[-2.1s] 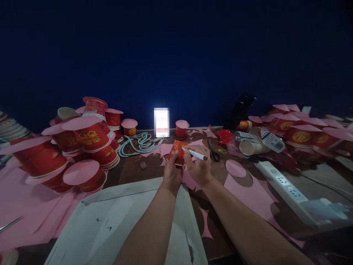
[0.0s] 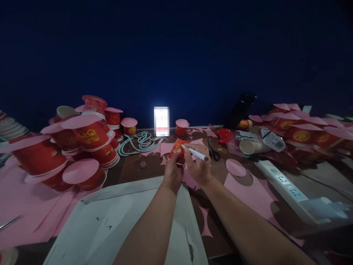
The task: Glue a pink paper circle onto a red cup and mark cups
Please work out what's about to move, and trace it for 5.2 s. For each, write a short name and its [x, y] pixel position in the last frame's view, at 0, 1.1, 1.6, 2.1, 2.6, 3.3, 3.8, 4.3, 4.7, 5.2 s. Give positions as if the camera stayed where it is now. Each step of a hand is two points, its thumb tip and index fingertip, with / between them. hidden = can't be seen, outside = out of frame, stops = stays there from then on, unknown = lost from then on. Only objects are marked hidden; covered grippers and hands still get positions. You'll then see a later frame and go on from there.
red paper cup with gold print: [179, 152] [179, 151] [179, 151] [179, 151] [178, 151] [181, 150] [185, 147] [183, 148] [178, 148] [180, 149]
left hand: [181, 149]/[180, 148] [179, 149]/[179, 147] [178, 149]/[179, 146] [177, 149]/[178, 146] [175, 148]/[177, 146] [177, 150]/[179, 146] [186, 151]/[187, 148] [181, 150]/[186, 147] [178, 148]/[180, 148] [182, 149]/[183, 149]
right hand: [186, 149]/[184, 147] [187, 149]/[185, 146] [188, 149]/[185, 146] [188, 149]/[186, 146] [195, 145]/[193, 137] [185, 152]/[187, 144] [185, 152]/[192, 141] [182, 157]/[192, 139] [182, 157]/[196, 136] [190, 153]/[187, 144]

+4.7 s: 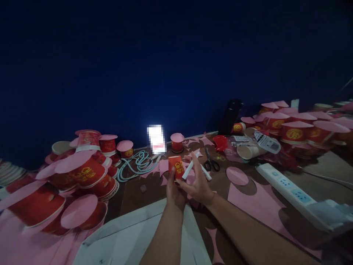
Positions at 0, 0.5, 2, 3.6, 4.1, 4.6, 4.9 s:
white marker pen: [189, 169] [194, 179] [197, 174] [198, 177] stops
left hand: [175, 167]/[178, 165] [179, 168]/[181, 166] [183, 168]/[182, 165] stops
right hand: [180, 178]/[190, 154] [187, 173]/[183, 164] [189, 170]/[187, 164] [188, 171]/[186, 167] stops

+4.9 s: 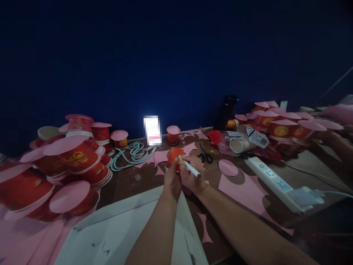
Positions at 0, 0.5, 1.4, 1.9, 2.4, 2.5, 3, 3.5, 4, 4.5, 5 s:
white marker pen: [191, 168] [198, 165] [196, 162] [196, 163] [196, 164] [196, 164] [196, 164] [195, 164] stops

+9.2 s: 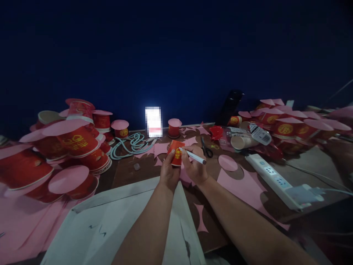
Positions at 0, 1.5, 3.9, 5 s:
red paper cup with gold print: [176, 153] [176, 153] [180, 148] [176, 140]
right hand: [184, 152]/[183, 150] [185, 151]/[183, 149] [189, 144]/[181, 145] [186, 156]/[182, 148]

